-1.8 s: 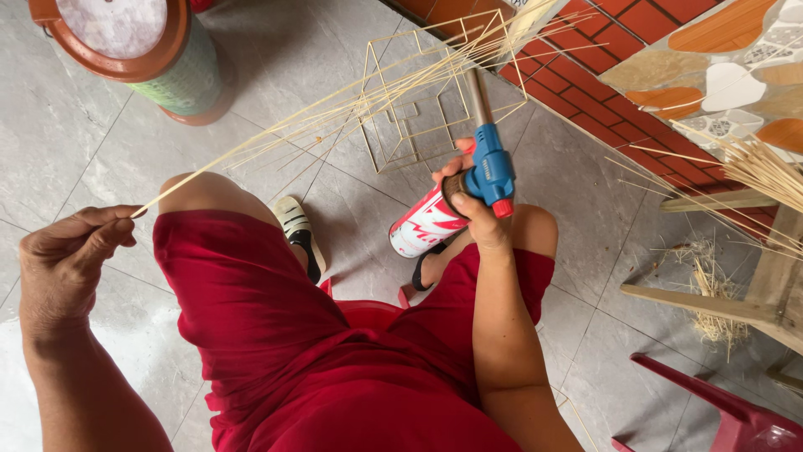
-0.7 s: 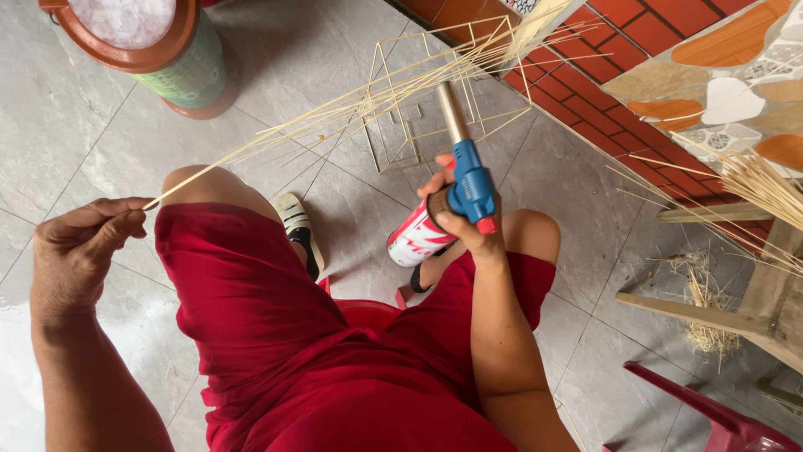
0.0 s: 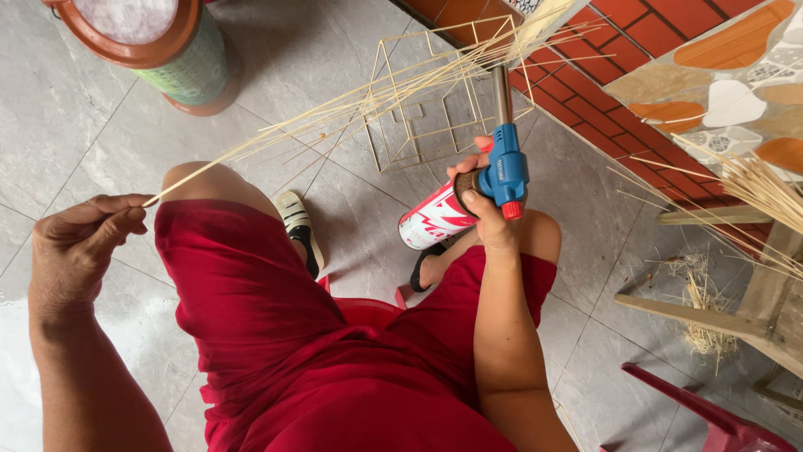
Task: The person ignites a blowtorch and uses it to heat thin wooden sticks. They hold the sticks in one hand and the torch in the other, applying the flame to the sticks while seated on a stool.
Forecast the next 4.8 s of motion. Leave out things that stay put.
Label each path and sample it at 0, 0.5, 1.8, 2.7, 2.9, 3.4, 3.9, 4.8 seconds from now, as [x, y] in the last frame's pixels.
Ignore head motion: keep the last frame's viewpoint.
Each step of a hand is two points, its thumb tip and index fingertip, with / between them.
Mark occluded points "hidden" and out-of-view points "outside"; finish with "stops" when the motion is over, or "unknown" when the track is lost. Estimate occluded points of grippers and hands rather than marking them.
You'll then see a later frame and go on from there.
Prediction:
blue blowtorch on red-white gas can: [478, 187] [465, 196] [445, 218] [437, 224] [412, 239] [413, 233] [435, 217] [441, 209]
thin wooden stick: [339, 99] [338, 97] [336, 108] [431, 79] [434, 75] [403, 68] [401, 64] [396, 55]
left hand: [140, 212]/[140, 207] [155, 201]/[160, 195] [268, 135]/[276, 124] [321, 136]/[327, 126] [327, 133]/[333, 122] [332, 126]/[331, 118] [328, 118]/[327, 113] [319, 110]/[332, 100]
right hand: [465, 194]/[480, 139] [452, 204]/[462, 147] [431, 234]/[436, 175] [424, 240]/[427, 179] [406, 258]/[402, 198] [406, 251]/[402, 192] [425, 234]/[428, 174] [429, 224]/[434, 165]

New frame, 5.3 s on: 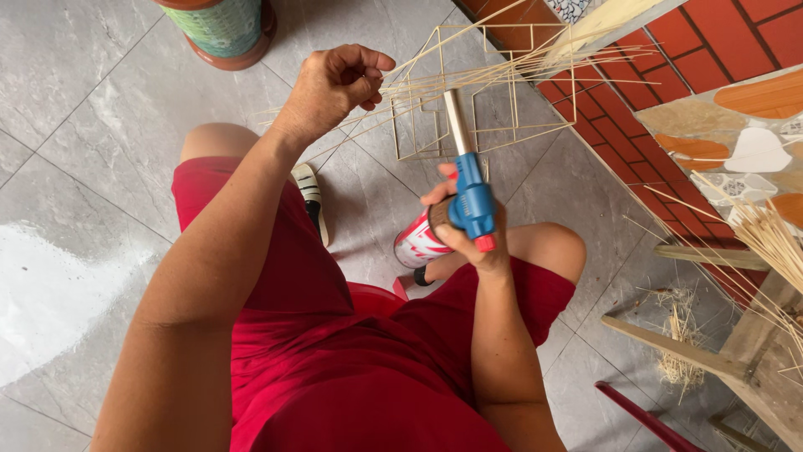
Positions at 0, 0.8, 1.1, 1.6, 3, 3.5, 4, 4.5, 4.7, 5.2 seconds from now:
blue blowtorch on red-white gas can: [450, 213] [509, 204] [498, 204] [540, 202] [592, 213] [510, 206] [449, 220] [464, 209] [435, 222] [442, 218]
thin wooden stick: [452, 36] [477, 41] [502, 54] [496, 48] [488, 53] [507, 58] [505, 43] [460, 46] [457, 48] [423, 45]
left hand: [380, 77]/[388, 69] [344, 85]/[351, 73] [321, 90]/[328, 79] [288, 91]/[290, 82] [265, 97]/[269, 87] [297, 93]/[306, 81] [343, 91]/[363, 92] [369, 93]/[392, 86] [377, 92]/[388, 69] [388, 77]/[390, 71]
right hand: [441, 227]/[451, 167] [491, 215]/[515, 154] [485, 217]/[508, 158] [524, 213]/[555, 157] [578, 217]/[615, 168] [501, 218]/[522, 159] [443, 233]/[448, 174] [453, 222]/[464, 164] [431, 233]/[437, 175] [435, 231]/[442, 171]

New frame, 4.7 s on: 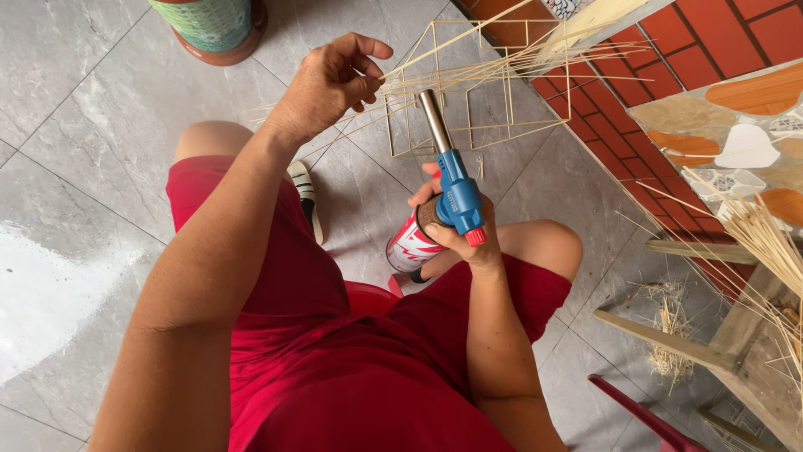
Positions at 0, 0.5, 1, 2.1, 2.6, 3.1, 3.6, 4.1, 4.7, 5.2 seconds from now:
blue blowtorch on red-white gas can: [437, 213] [445, 210] [456, 204] [499, 179] [457, 216] [498, 191] [536, 187] [537, 191] [466, 215] [468, 205]
thin wooden stick: [455, 36] [421, 34] [350, 20] [484, 145] [439, 51] [465, 55] [468, 67] [466, 65] [468, 65] [481, 35]
left hand: [375, 82]/[385, 59] [385, 66]/[388, 61] [367, 38]/[356, 33] [422, 155]/[415, 119] [367, 100]/[373, 92] [361, 107]/[370, 97] [359, 114]/[369, 101] [357, 116]/[367, 105] [364, 98]/[375, 95] [371, 83]/[379, 87]
right hand: [433, 224]/[437, 165] [437, 223]/[443, 162] [446, 216]/[457, 157] [494, 193]/[497, 125] [454, 238]/[447, 175] [490, 212]/[498, 143] [525, 203]/[542, 135] [527, 210]/[540, 137] [463, 231]/[464, 171] [467, 223]/[468, 157]

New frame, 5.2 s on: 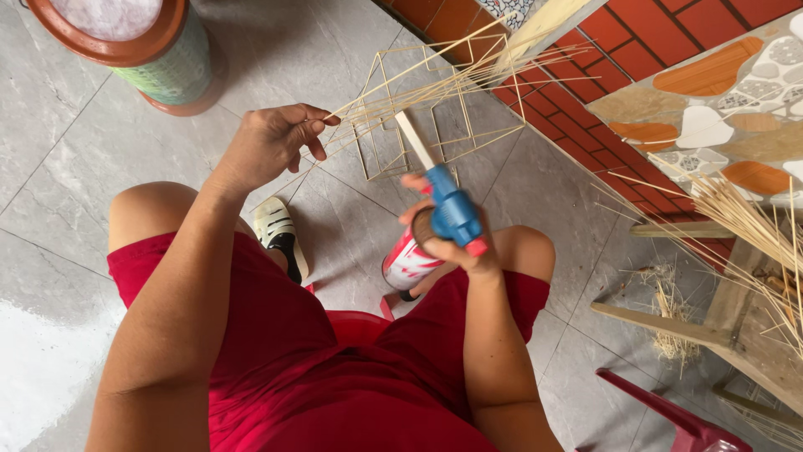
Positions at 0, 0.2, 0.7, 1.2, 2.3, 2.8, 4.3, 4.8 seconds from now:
blue blowtorch on red-white gas can: [433, 226] [493, 204] [471, 209] [546, 212] [549, 223] [550, 224] [494, 223] [417, 256]
thin wooden stick: [420, 63] [405, 65] [374, 98] [412, 98] hidden hidden hidden hidden
thin wooden stick: hidden hidden hidden hidden hidden [488, 55] [8, 13] [282, 164]
left hand: [323, 122]/[333, 124] [324, 120]/[335, 121] [337, 112]/[348, 107] [426, 100]/[418, 87] unknown
right hand: [433, 245]/[427, 180] [477, 222]/[482, 155] [463, 224]/[470, 159] [536, 223]/[549, 162] [541, 238]/[555, 181] [542, 236]/[558, 183] [483, 236]/[499, 173] [413, 280]/[399, 217]

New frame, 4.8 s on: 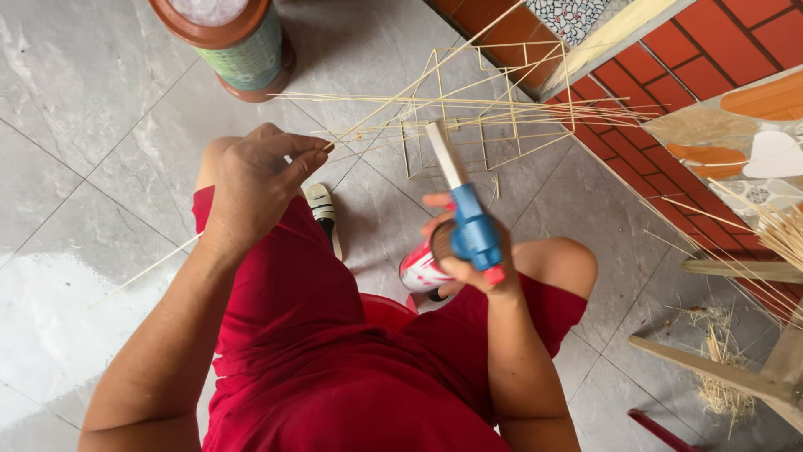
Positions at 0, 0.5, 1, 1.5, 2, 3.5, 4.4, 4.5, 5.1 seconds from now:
blue blowtorch on red-white gas can: [454, 241] [474, 236] [488, 242] [543, 233] [537, 236] [501, 226] [569, 227] [554, 229] [572, 228]
thin wooden stick: [345, 134] [343, 150] [340, 161] [331, 164] [332, 166] [383, 156] [335, 169] stops
left hand: [324, 155]/[323, 142] [315, 175]/[317, 161] [311, 180]/[317, 173] [296, 182]/[284, 197] [296, 185]/[284, 197] [350, 186]/[354, 185] [300, 190]/[303, 184] stops
right hand: [447, 262]/[442, 201] [466, 259]/[464, 194] [484, 263]/[485, 196] [534, 249]/[550, 184] [528, 252]/[539, 193] [499, 248]/[494, 180] [562, 244]/[574, 180] [552, 248]/[563, 180] [569, 241]/[580, 175]

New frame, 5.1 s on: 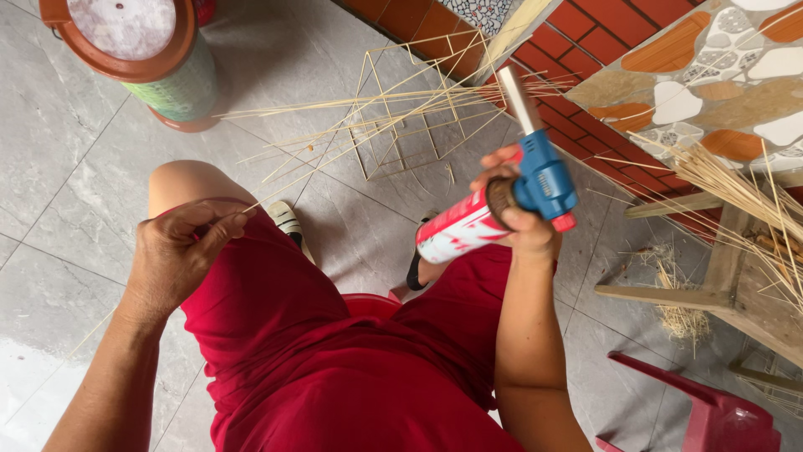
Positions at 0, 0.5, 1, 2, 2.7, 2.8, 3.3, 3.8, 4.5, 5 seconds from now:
blue blowtorch on red-white gas can: [511, 198] [495, 208] [485, 218] [467, 232] [491, 232] [486, 233] [475, 223] [463, 228] [458, 224] [426, 202]
thin wooden stick: [276, 191] [281, 188] [293, 180] [309, 171] [317, 157] [323, 155] [328, 151] [319, 159] [326, 163] [383, 185]
left hand: [241, 221]/[243, 214] [242, 218]/[245, 210] [244, 216]/[245, 211] [257, 202]/[265, 192] [272, 188]/[275, 178] [275, 188]/[278, 178] [292, 178]/[295, 168] [310, 174]/[311, 173] [318, 178]/[320, 175] [406, 241]/[390, 203]
right hand: [510, 210]/[507, 149] [495, 227]/[487, 166] [483, 238]/[476, 177] [465, 256]/[451, 200] [491, 253]/[483, 197] [489, 254]/[479, 197] [470, 244]/[463, 183] [463, 247]/[450, 190] [459, 245]/[446, 182] [424, 220]/[410, 148]

